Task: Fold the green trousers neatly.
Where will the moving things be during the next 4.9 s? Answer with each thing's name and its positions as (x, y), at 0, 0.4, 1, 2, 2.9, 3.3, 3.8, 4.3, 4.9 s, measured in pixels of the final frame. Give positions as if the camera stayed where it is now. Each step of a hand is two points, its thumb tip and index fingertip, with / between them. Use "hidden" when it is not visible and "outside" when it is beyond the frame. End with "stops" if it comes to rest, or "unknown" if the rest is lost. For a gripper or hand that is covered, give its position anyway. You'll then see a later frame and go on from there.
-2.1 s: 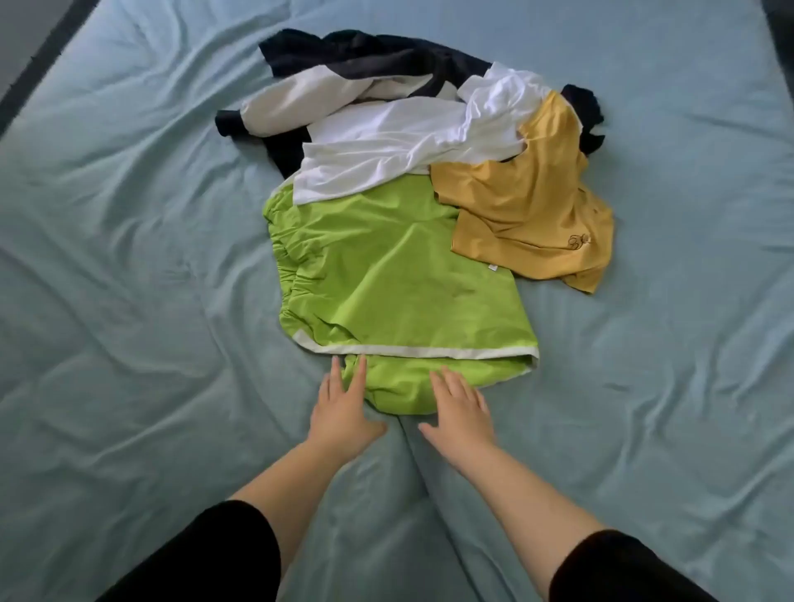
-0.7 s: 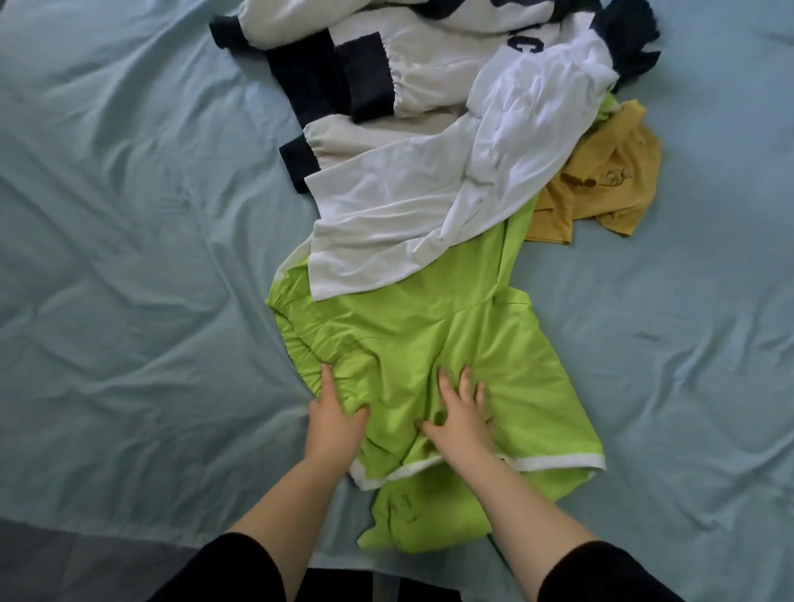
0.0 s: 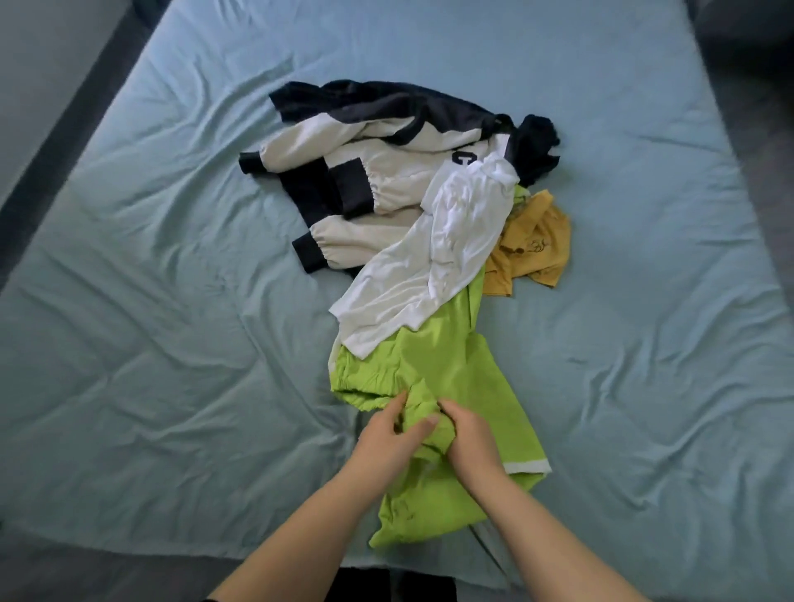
green trousers with white side stripes: (440, 403) (468, 424) (499, 443) (483, 411) (459, 355) (449, 359) (431, 372) (436, 373) (432, 378)
white T-shirt: (428, 254) (450, 257) (458, 280) (332, 326) stops
left hand: (438, 416)/(421, 388) (404, 426)/(375, 353) (431, 340)/(441, 351) (379, 337)/(373, 352) (406, 315)/(387, 280) (388, 399)/(379, 388) (327, 362)/(334, 368) (368, 409)/(358, 381) (335, 382)/(352, 396)
right hand: (422, 416)/(417, 397) (500, 378)/(485, 371) (525, 405)/(494, 371) (558, 369)/(555, 364) (481, 312)/(480, 295) (420, 411)/(424, 415) (429, 414)/(439, 414) (412, 410)/(415, 416) (433, 430)/(426, 421)

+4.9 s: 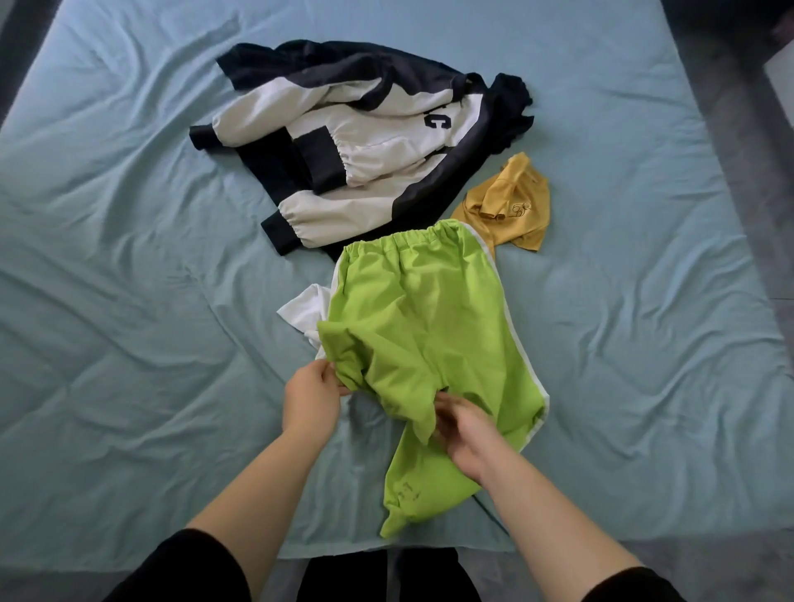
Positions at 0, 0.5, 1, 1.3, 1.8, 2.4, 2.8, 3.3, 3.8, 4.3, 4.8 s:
green trousers with white side stripes: (428, 354) (417, 365) (403, 383) (396, 409) (407, 392) (412, 377) (406, 332) (377, 298) (374, 324) (380, 339) (387, 342)
left hand: (324, 368)/(345, 381) (363, 418)/(370, 420) (290, 487)/(299, 483) (274, 556)/(281, 556) (308, 497)/(305, 496) (337, 329)/(329, 338) (324, 329)/(327, 331) (297, 302)/(304, 296) (324, 345)/(304, 314) (383, 390)/(357, 361) (448, 443)/(427, 435)
right hand: (432, 406)/(424, 398) (400, 407)/(390, 407) (374, 487)/(377, 480) (352, 551)/(355, 539) (387, 496)/(389, 504) (378, 317)/(381, 317) (313, 294)/(347, 296) (311, 249)/(305, 261) (331, 325)/(341, 299) (412, 397)/(408, 369) (494, 448)/(494, 443)

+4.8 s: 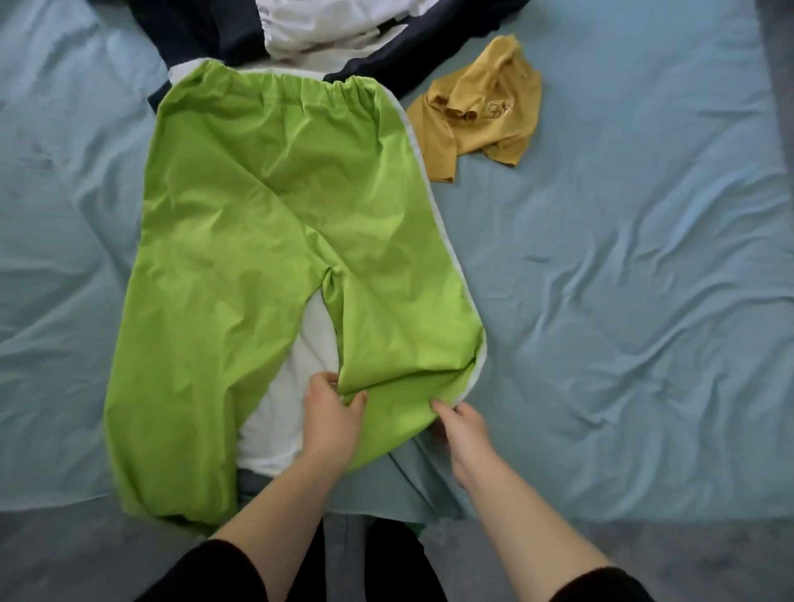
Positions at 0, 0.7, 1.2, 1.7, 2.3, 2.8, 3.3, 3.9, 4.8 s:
green trousers with white side stripes: (298, 261) (316, 275) (323, 285) (313, 272) (317, 277) (347, 275) (353, 254) (356, 235) (341, 217)
left hand: (364, 392)/(339, 380) (394, 409)/(379, 397) (365, 447)/(353, 433) (350, 371)/(350, 368) (351, 347)/(353, 352) (376, 268)/(344, 239) (396, 253)/(352, 203) (353, 186)/(322, 142) (315, 203)/(292, 165)
right hand: (426, 403)/(427, 397) (461, 435)/(452, 442) (480, 475)/(471, 479) (470, 356)/(476, 374) (467, 270)/(466, 281) (448, 212)/(451, 231) (449, 158)/(459, 174) (417, 145)/(430, 105) (325, 205)/(339, 171)

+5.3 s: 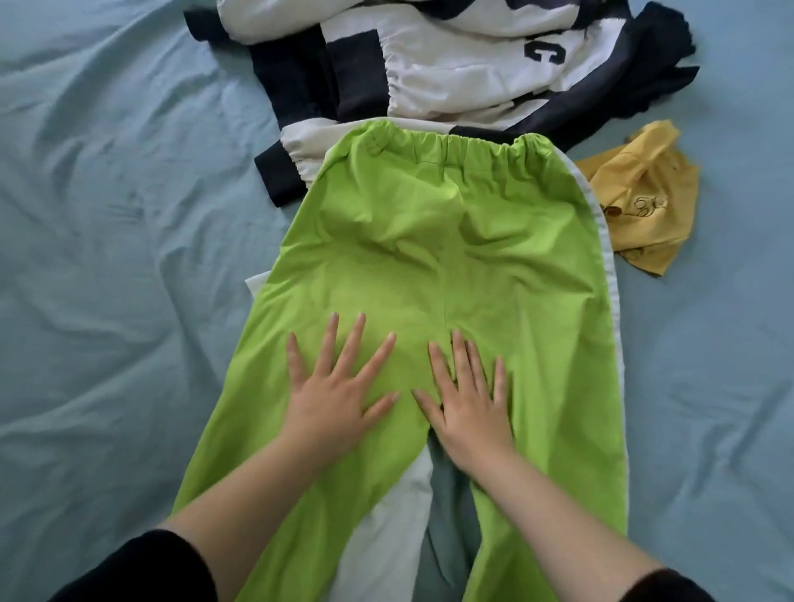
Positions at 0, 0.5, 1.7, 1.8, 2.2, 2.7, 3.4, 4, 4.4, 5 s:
green trousers with white side stripes: (434, 360) (429, 373) (483, 441) (492, 448) (535, 473) (530, 472) (541, 483) (526, 462) (527, 458) (537, 398)
left hand: (399, 390)/(387, 331) (303, 485)/(279, 419) outside outside outside outside (502, 519)/(530, 554) (462, 526)/(457, 522) (454, 451)/(438, 475) (512, 331)/(496, 271)
right hand: (417, 388)/(437, 338) (339, 510)/(345, 443) (398, 548)/(398, 542) (418, 584)/(425, 566) outside/(583, 581) outside (613, 518)/(597, 533) (620, 525)/(614, 555) (538, 448)/(567, 396) (619, 297)/(608, 316)

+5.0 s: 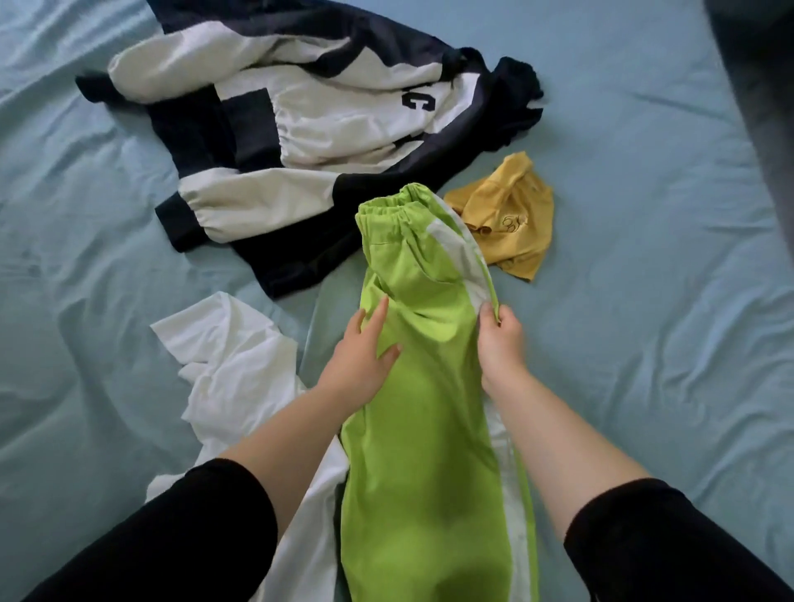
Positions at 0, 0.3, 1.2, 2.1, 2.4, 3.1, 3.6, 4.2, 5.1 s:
green trousers with white side stripes: (428, 397) (435, 373) (441, 314) (434, 335) (437, 364) (446, 376) (442, 372) (441, 374) (447, 400)
left hand: (400, 342)/(382, 291) (395, 284)/(381, 247) (405, 184)/(397, 188) (437, 419)/(426, 366) (435, 449)/(423, 390) (465, 552)/(456, 478) outside/(381, 577) outside outside/(426, 562)
right hand: (486, 302)/(477, 320) (472, 273)/(483, 266) (499, 186)/(519, 195) (453, 407)/(456, 367) (498, 417)/(511, 406) (478, 531)/(488, 540) outside outside (549, 601)/(502, 550)

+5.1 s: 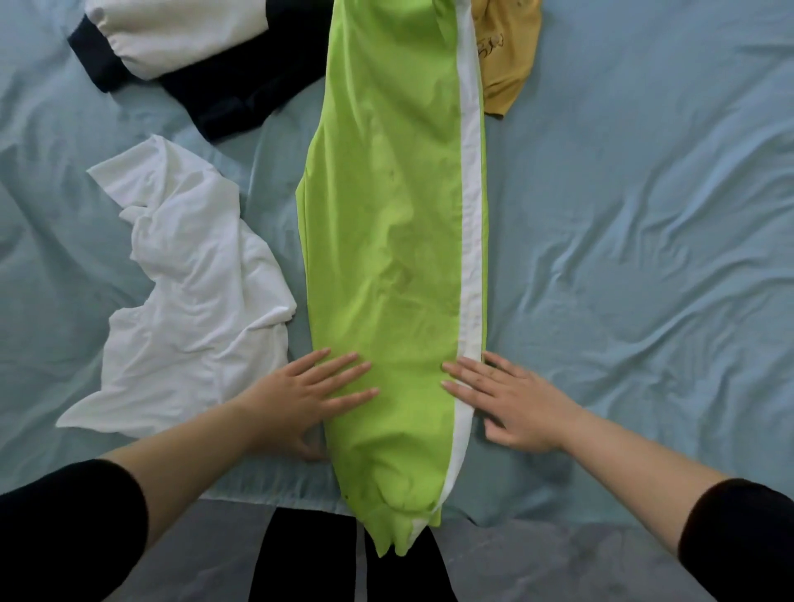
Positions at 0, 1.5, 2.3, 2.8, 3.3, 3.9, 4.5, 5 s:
green trousers with white side stripes: (397, 242) (400, 197) (401, 238) (400, 236) (402, 229) (405, 216) (399, 295) (400, 322)
left hand: (330, 457)/(373, 385) (355, 308)/(340, 325) (368, 308)/(349, 303) (465, 303)/(400, 226) (467, 264)/(389, 207) (379, 218)/(367, 208) (367, 278)/(358, 292) (374, 368)/(359, 367)
right hand: (488, 419)/(449, 379) (448, 309)/(459, 328) (450, 294)/(455, 316) (458, 262)/(437, 251) (440, 77)/(452, 97) (465, 107)/(451, 83) (462, 288)/(449, 291) (449, 371)/(454, 372)

